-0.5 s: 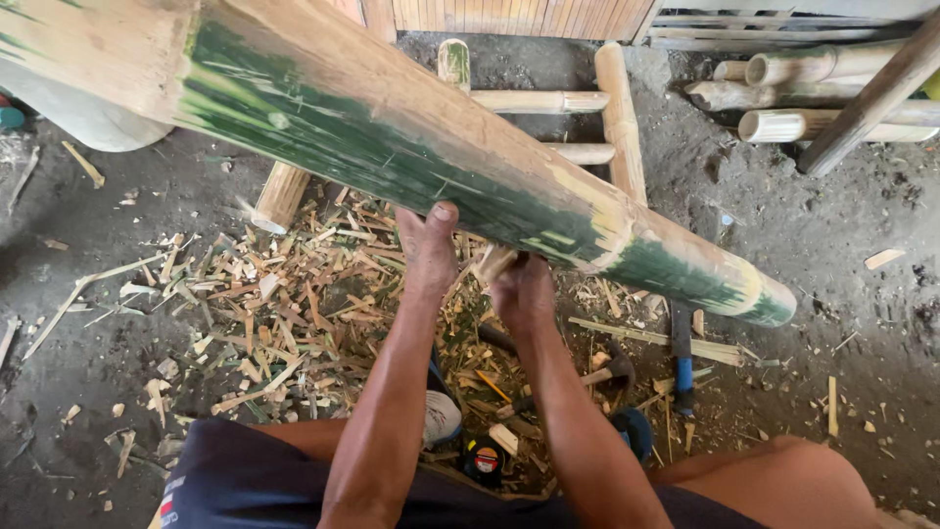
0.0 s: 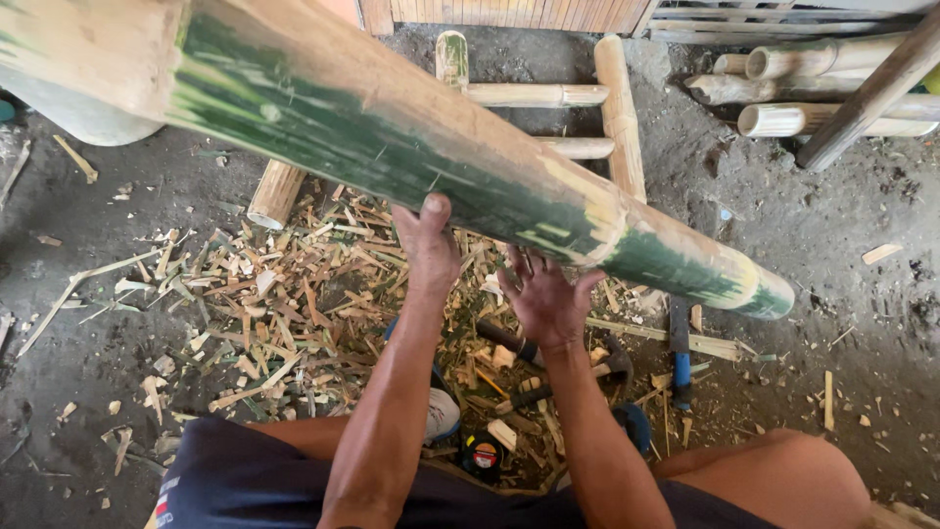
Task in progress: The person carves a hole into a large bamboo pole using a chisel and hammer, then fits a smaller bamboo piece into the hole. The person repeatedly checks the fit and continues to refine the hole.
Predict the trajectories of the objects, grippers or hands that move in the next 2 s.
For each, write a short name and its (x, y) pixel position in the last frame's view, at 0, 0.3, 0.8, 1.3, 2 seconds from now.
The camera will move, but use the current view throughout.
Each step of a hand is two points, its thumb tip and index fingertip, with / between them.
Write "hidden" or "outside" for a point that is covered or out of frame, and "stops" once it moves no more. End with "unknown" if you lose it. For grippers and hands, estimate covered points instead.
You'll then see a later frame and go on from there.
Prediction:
large green and tan bamboo pole: (404, 140) (406, 172) (440, 222) (466, 216) (511, 237)
left hand: (435, 207)/(405, 167) (405, 236)/(400, 194) (341, 221)/(400, 182) (323, 261)/(369, 206) (372, 254)/(409, 215)
right hand: (604, 270)/(540, 236) (637, 283)/(585, 227) (641, 295)/(614, 230) (580, 274)/(590, 260) (611, 281)/(623, 263)

